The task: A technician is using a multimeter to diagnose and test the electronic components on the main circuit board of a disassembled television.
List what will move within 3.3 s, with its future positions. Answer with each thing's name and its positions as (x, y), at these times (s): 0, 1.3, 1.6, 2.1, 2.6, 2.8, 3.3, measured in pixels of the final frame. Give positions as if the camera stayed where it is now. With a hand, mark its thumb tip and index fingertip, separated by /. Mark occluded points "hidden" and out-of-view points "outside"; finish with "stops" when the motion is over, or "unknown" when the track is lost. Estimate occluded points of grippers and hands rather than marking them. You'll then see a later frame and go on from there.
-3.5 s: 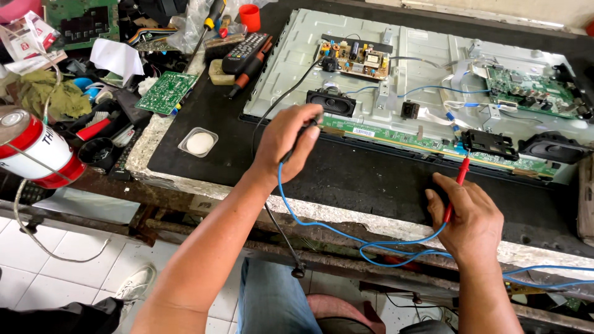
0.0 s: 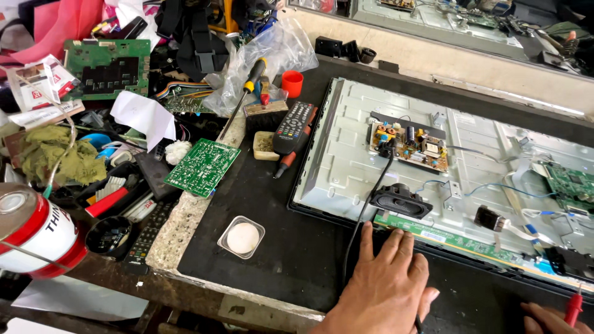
red test probe with blue lead: (574, 309) outside outside outside outside outside outside
black test probe with blue lead: (417, 322) (433, 318) (434, 331) outside outside hidden hidden
left hand: (433, 295)/(416, 259) (441, 292)/(433, 269) (446, 302)/(434, 276) outside outside outside/(402, 320) (308, 221)/(286, 209)
right hand: (525, 317)/(524, 303) outside outside outside outside outside outside

